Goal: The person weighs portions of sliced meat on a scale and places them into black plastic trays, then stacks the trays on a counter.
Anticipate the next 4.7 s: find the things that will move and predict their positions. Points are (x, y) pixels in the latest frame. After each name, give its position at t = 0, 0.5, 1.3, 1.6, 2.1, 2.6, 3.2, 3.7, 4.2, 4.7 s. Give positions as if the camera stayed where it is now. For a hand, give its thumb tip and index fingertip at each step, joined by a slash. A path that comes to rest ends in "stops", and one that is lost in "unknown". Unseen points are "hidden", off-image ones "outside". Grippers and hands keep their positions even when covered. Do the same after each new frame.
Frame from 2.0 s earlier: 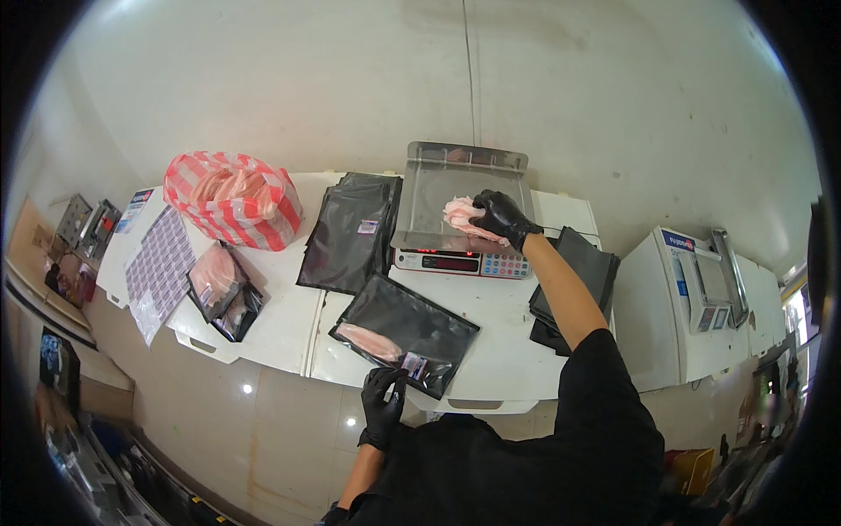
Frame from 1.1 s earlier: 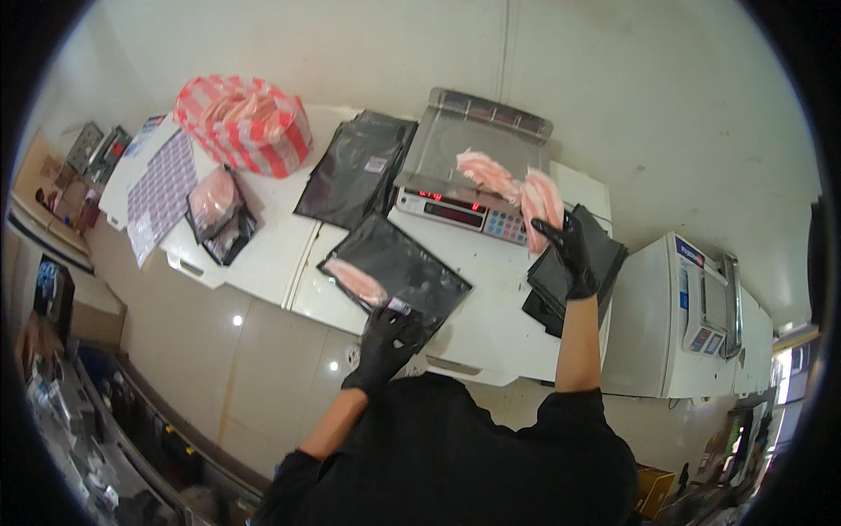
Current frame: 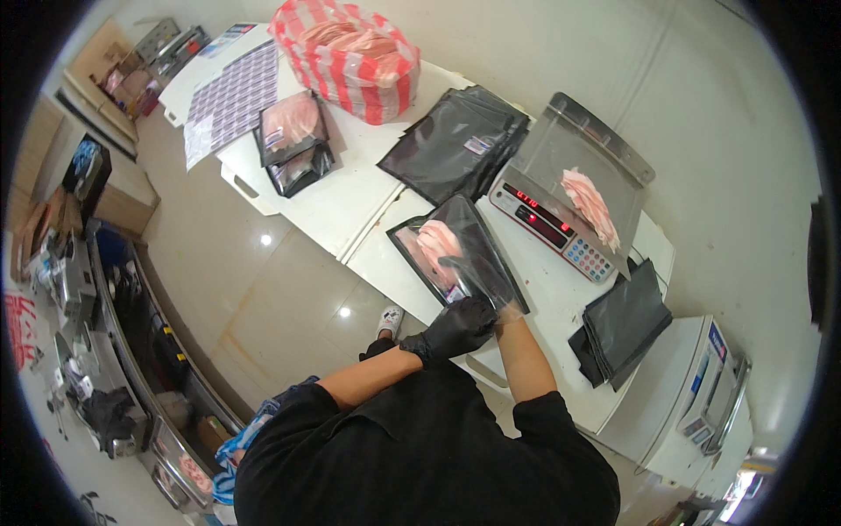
short pink meat slice: hidden hidden hidden (588, 196) (625, 190) (533, 349) (459, 235) (455, 222) (463, 228) (463, 228)
left hand: (489, 327)/(492, 318) (492, 340)/(499, 328) (384, 223)/(383, 221) (395, 262)/(393, 260) (442, 301)/(442, 297) (491, 330)/(492, 314) (486, 326)/(489, 316) (404, 272)/(404, 265) (410, 256)/(410, 250) (401, 260)/(402, 256)
right hand: (449, 267)/(446, 251) (460, 281)/(455, 265) (610, 222)/(620, 205) (592, 209)/(600, 197) (625, 209)/(630, 200) (544, 367)/(543, 344) (468, 272)/(464, 256) (465, 277)/(453, 261) (437, 243)/(434, 214) (423, 239)/(428, 229)

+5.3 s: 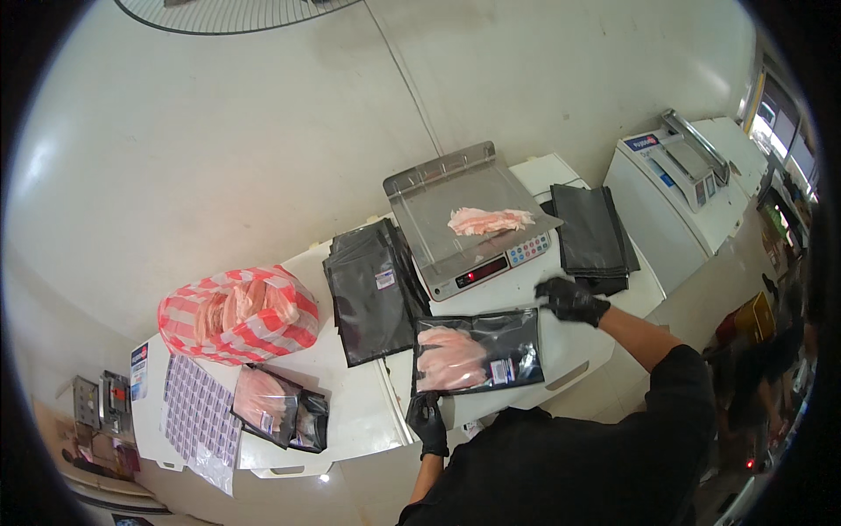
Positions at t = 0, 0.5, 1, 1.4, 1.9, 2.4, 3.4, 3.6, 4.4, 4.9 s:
pink meat slice: (489, 220) (477, 222) (459, 229) (472, 212) (565, 255) (561, 357) (455, 344) stops
left hand: (431, 397)/(433, 395) (430, 397)/(428, 396) (411, 397)/(415, 405) (406, 395)/(409, 396) (479, 398)/(473, 397) (526, 364)/(519, 357) (441, 394)/(438, 397) (439, 389)/(437, 392) (445, 391)/(442, 395) (447, 393)/(441, 397)
right hand: (538, 301)/(529, 290) (483, 223)/(478, 211) (470, 230)/(461, 215) (482, 223)/(473, 214) (580, 261)/(567, 254) (575, 353)/(561, 353) (499, 358)/(477, 350) (485, 361)/(460, 362) (488, 357)/(465, 354) (482, 358)/(460, 362)

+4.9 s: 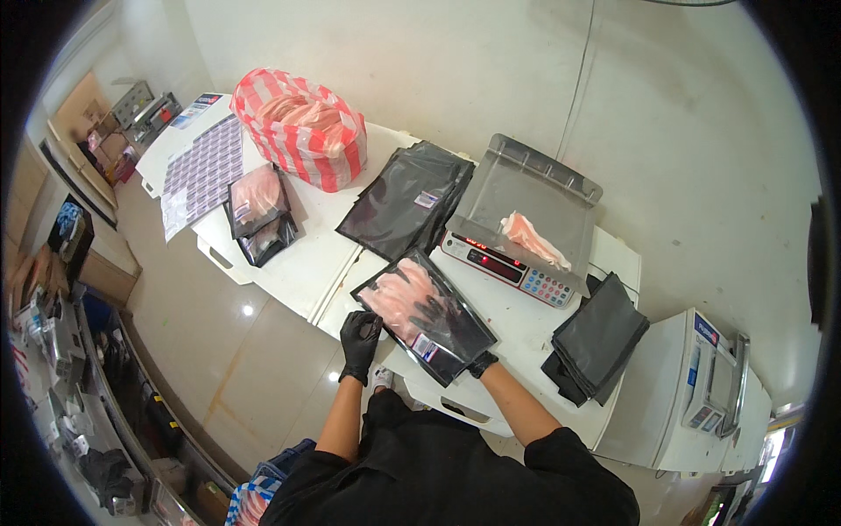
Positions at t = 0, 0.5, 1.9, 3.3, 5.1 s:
black vacuum pouch with clear front and label: (424, 316) (425, 319) (578, 227) stops
streaky pink meat slice: (534, 241) (534, 241) (534, 241) (384, 233) (426, 318)
left hand: (380, 321)/(374, 319) (382, 321)/(377, 319) (354, 305)/(362, 307) (325, 303)/(330, 305) (299, 284)/(299, 283)
right hand: (432, 328)/(414, 311) (410, 315)/(407, 290) (582, 225)/(587, 209) (380, 240)/(384, 212) (414, 323)/(438, 298)

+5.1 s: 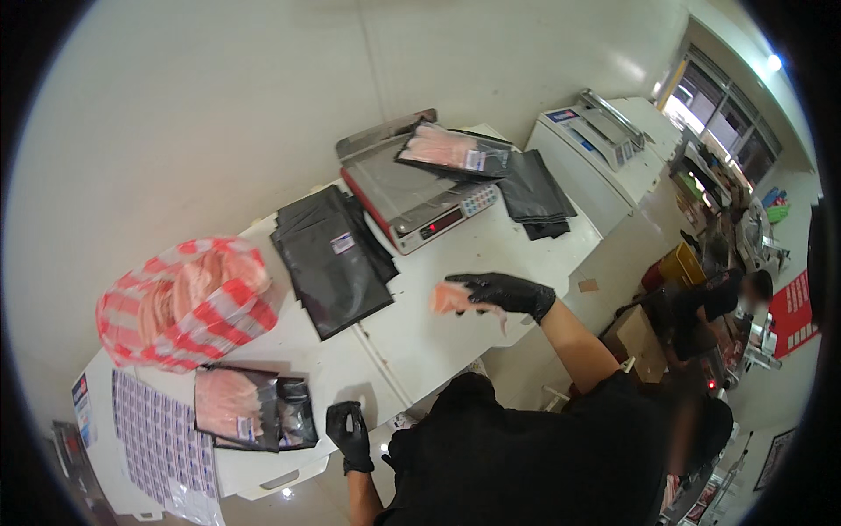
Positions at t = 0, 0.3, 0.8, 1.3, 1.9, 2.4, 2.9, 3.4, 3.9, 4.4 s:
streaky pink meat slice: (460, 300) (545, 194) (454, 160) (426, 159) hidden hidden hidden hidden hidden hidden
long pink meat strip: hidden hidden hidden hidden hidden hidden hidden (180, 297) (175, 304) (128, 306)
left hand: (355, 409)/(356, 409) (441, 291)/(442, 287) (492, 297)/(493, 294) (477, 311)/(476, 312) (477, 313)/(476, 313) (352, 416)/(348, 411) (266, 461)/(260, 460) stops
right hand: (468, 307)/(449, 281) (549, 191)/(531, 179) (475, 166)/(462, 157) (437, 156)/(425, 150) (441, 156)/(429, 148) (535, 172)/(530, 156) (299, 280)/(276, 268) (212, 270)/(193, 271) (210, 273)/(197, 273) (172, 232)/(159, 235)

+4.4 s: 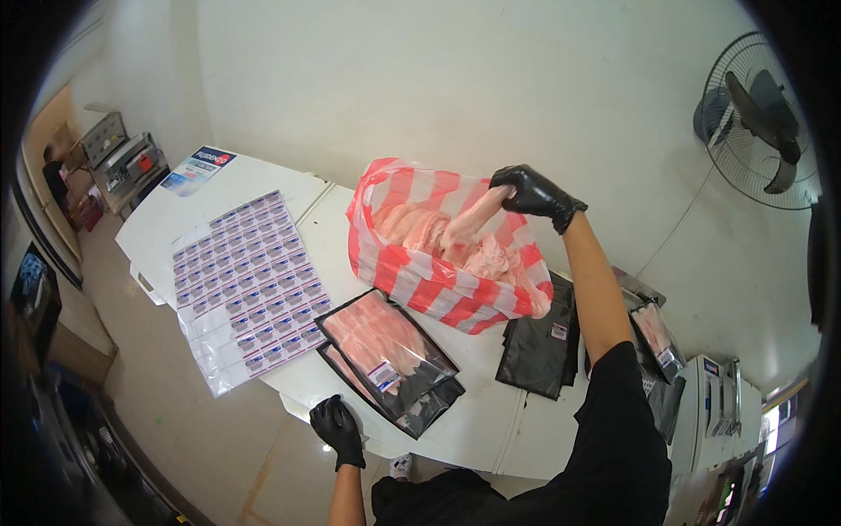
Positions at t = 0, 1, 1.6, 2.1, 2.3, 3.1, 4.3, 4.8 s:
long pink meat strip: (473, 218) (612, 329) (618, 337) stops
long pink meat strip: hidden hidden (459, 248) (460, 247) (455, 249) (470, 248) (622, 328) (623, 331)
right hand: (507, 205)/(496, 194) (618, 303)/(624, 292) (470, 249)/(458, 231) (470, 248)/(460, 238) (465, 245)/(455, 239) (479, 238)/(478, 233) (614, 309)/(616, 300) (451, 195)/(444, 188)

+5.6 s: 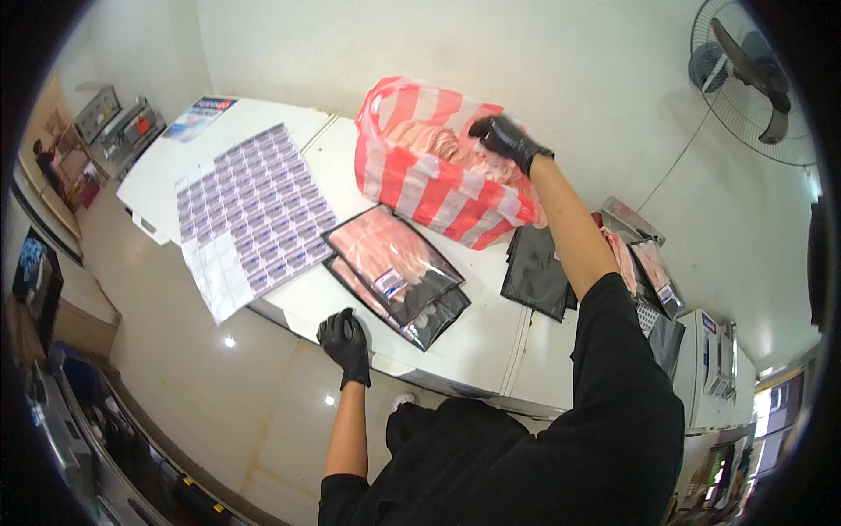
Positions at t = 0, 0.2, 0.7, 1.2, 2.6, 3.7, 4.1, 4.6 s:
pink meat slice: hidden hidden (460, 162) (515, 116) hidden (635, 262) (635, 262) (622, 254)
right hand: (474, 136)/(462, 132) (464, 163)/(456, 157) (465, 169)/(458, 161) (535, 119)/(527, 117) (581, 180)/(581, 167) (618, 251)/(625, 244) (613, 263)/(621, 250) (606, 253)/(610, 254)

